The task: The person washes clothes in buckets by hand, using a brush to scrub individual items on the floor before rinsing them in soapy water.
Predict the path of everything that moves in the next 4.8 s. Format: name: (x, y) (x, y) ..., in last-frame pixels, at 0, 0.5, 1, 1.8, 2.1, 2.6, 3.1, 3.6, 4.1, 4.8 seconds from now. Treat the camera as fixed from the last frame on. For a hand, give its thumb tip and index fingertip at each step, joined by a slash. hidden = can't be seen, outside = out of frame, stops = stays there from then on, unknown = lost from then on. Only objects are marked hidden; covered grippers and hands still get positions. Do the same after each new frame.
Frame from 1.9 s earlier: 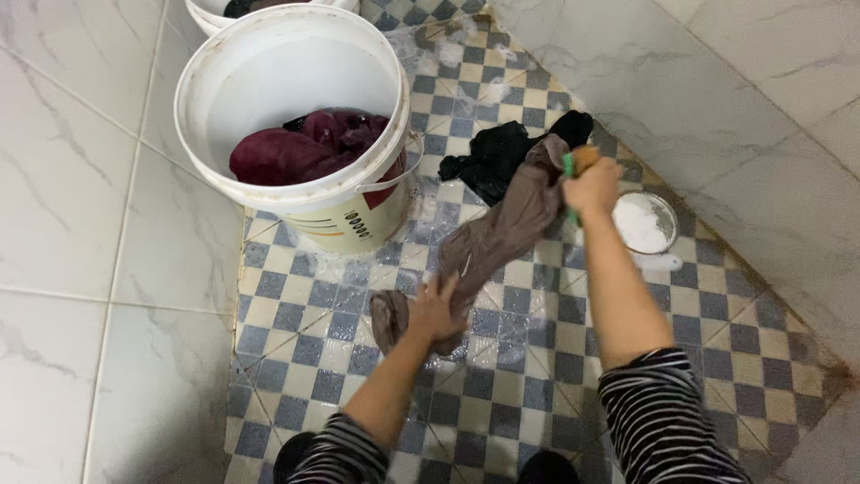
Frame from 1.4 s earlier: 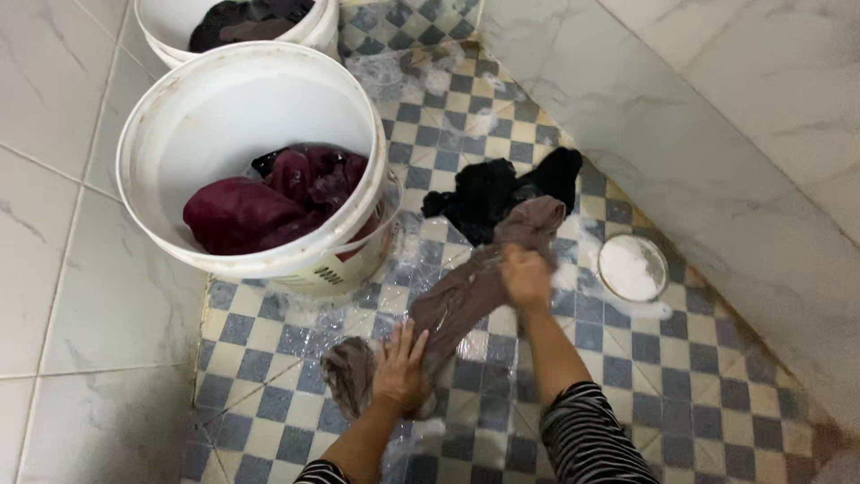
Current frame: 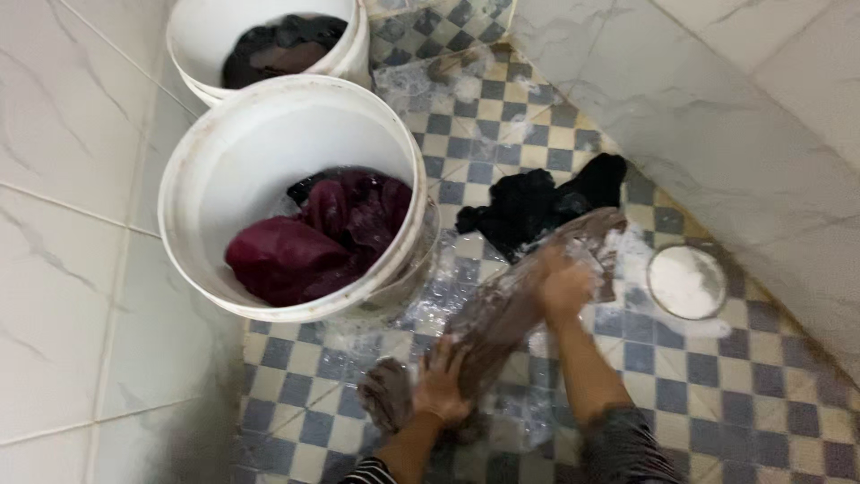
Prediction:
brown garment: (494, 316) (474, 338) (516, 332) (519, 334) (507, 345) (548, 294) (568, 213) stops
wooden scrub brush with green bristles: (554, 269) (524, 320) (644, 302) (509, 375) (570, 327) (564, 330) (559, 333) (456, 357) stops
maroon garment: (316, 242) (316, 242) (316, 242) (316, 242) (316, 242) (316, 242) (316, 242) (316, 242) (374, 222) (354, 240)
left hand: (478, 399)/(462, 342) (476, 403)/(468, 367) (475, 436)/(452, 385) (497, 440)/(485, 418) (488, 435)/(481, 405) (570, 376)/(581, 345) (430, 380)/(444, 344) (248, 305)/(238, 313) (262, 306)/(249, 321) (261, 286)/(248, 300)
right hand: (526, 272)/(555, 267) (524, 317)/(545, 274) (624, 291)/(661, 253) (501, 355)/(505, 345) (563, 310)/(578, 303) (557, 267)/(544, 258) (547, 290)/(552, 301) (406, 205)/(408, 179) (363, 302)/(342, 286) (308, 215)/(314, 219)

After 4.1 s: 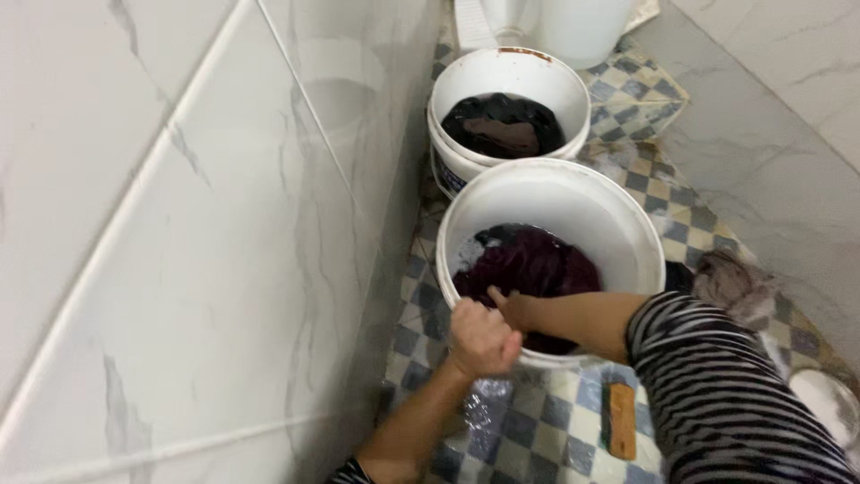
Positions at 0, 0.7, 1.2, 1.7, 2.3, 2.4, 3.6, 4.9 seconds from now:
wooden scrub brush with green bristles: (619, 419) (619, 419) (619, 419) (619, 419) (619, 419) (619, 419) (634, 405) (662, 392)
maroon garment: (531, 272) (538, 287) outside outside (671, 454) (659, 456) (850, 395) (582, 402)
left hand: (517, 332)/(497, 342) (519, 314)/(500, 323) (630, 290)/(613, 249) outside (595, 419)/(580, 416) (579, 414)/(561, 398) outside/(858, 357) (533, 481)/(523, 471)
right hand: (506, 342)/(482, 321) (503, 255)/(501, 259) outside outside (744, 432)/(741, 410) (749, 410)/(755, 383) (605, 411)/(623, 390) (614, 380)/(626, 358)

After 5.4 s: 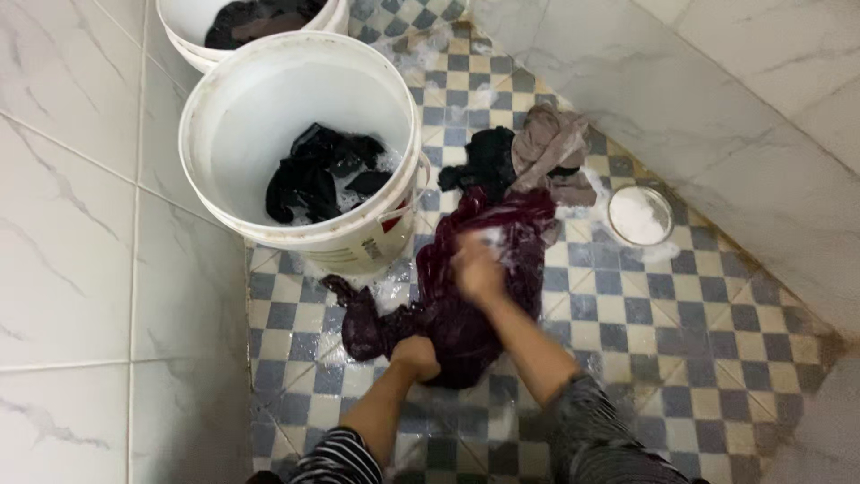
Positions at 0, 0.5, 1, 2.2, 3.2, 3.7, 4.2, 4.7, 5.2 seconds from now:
wooden scrub brush with green bristles: (470, 253) (423, 322) (494, 291) (594, 306) (409, 305) (475, 228) (577, 290) (588, 310) (479, 318)
maroon garment: (470, 296) (483, 276) (484, 280) (518, 228) (448, 298) (445, 284) (456, 292) (541, 213) (505, 266)
left hand: (430, 365)/(425, 360) (443, 370)/(435, 354) (442, 359)/(435, 351) (468, 294)/(448, 296) (439, 342)/(422, 303) (434, 345)/(422, 304) (438, 347)/(427, 323) (505, 191)/(490, 167) (472, 348)/(440, 295)
right hand: (455, 268)/(455, 253) (429, 290)/(438, 265) (476, 299)/(478, 279) (608, 287)/(585, 286) (407, 310)/(411, 301) (471, 233)/(474, 219) (561, 279)/(570, 260) (599, 279)/(608, 263) (466, 303)/(472, 301)

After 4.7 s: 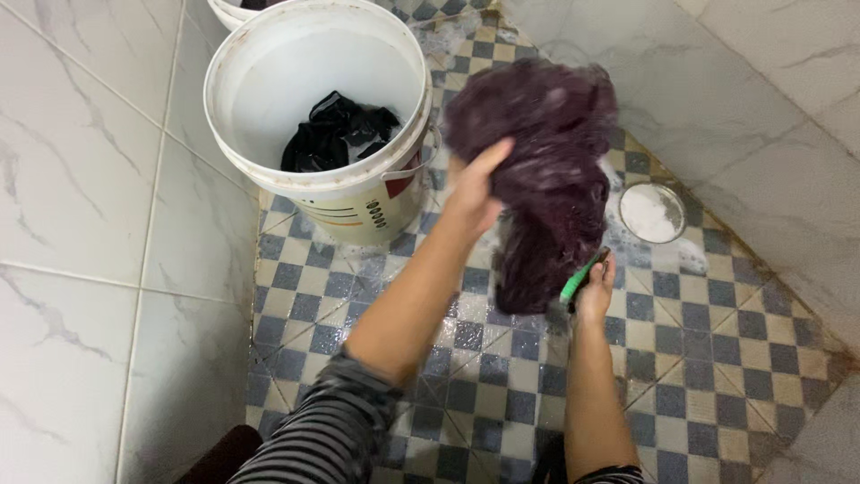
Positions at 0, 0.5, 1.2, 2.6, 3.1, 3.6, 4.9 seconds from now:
wooden scrub brush with green bristles: (580, 280) (473, 276) (507, 216) (602, 313) stops
maroon garment: (537, 175) (505, 238) (489, 238) (505, 237) (438, 252) (471, 243) (485, 68)
left hand: (503, 149)/(493, 132) (468, 317)/(441, 265) (449, 311)/(438, 271) (473, 267)/(478, 243) (453, 256)/(445, 230) (506, 257)/(493, 230) (291, 151)/(280, 164)
right hand: (598, 260)/(608, 246) (464, 270)/(471, 271) (489, 214)/(489, 199) (498, 253)/(522, 213) (446, 274)/(446, 259) (513, 215)/(502, 203) (342, 110)/(343, 93)

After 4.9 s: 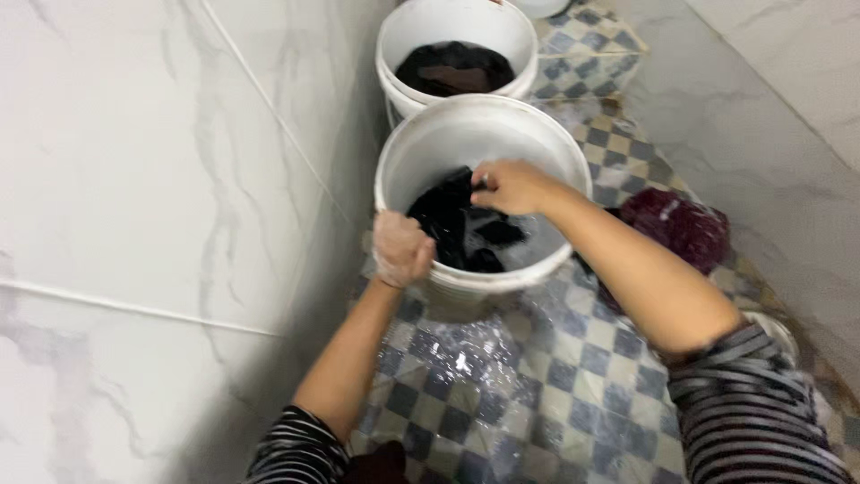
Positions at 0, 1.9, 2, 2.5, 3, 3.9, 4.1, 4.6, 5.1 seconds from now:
wooden scrub brush with green bristles: (677, 446) (677, 446) (677, 446) (677, 446) (674, 439) (669, 428) (658, 422) (641, 312) (667, 284)
black trousers: (454, 222) (782, 257) (700, 293) (550, 348) (545, 351) (590, 341) (590, 334) (562, 346) (556, 320)
left hand: (432, 241)/(417, 250) (670, 255)/(665, 221) (638, 283)/(639, 262) (571, 314)/(513, 271) (529, 320)/(519, 322) (593, 423)/(571, 358) (559, 392)/(558, 365) (545, 370)/(560, 354) (562, 387)/(537, 331)
right hand: (476, 202)/(478, 182) outside outside (564, 416)/(595, 402) (661, 367)/(659, 366) (655, 436)/(682, 428) (645, 419)/(658, 419) (638, 293)/(628, 288) (650, 279)/(653, 267)

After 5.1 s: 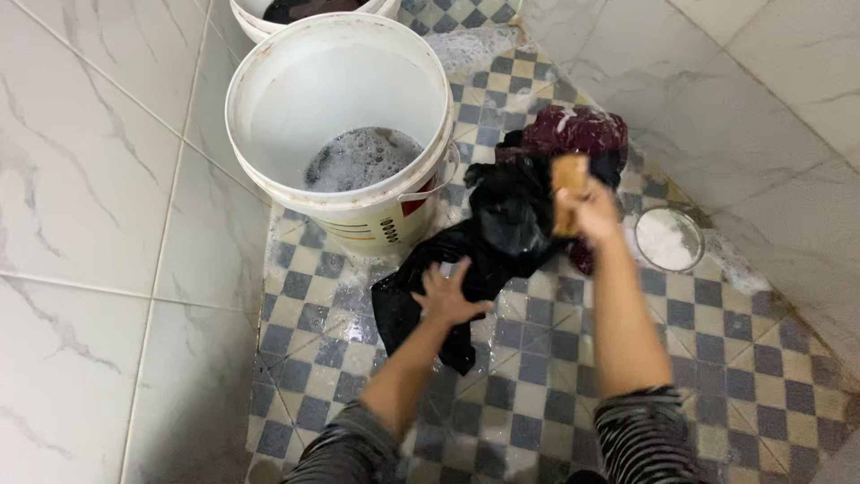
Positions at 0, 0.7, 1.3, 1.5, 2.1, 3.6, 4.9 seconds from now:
wooden scrub brush with green bristles: (570, 194) (535, 259) (496, 258) (522, 262) (534, 264) (711, 78) (487, 206)
black trousers: (481, 251) (480, 261) (484, 283) (480, 286) (474, 289) (497, 197) (480, 249)
left hand: (487, 311)/(460, 264) (419, 332)/(407, 315) (432, 349)/(412, 315) (438, 327)/(423, 317) (410, 335)/(397, 337) (343, 282)/(336, 267) (435, 323)/(414, 288)
right hand: (558, 193)/(562, 183) (517, 243)/(517, 228) (480, 266)/(495, 256) (513, 260)/(506, 252) (511, 255)/(522, 243) (671, 84)/(683, 75) (479, 201)/(480, 187)

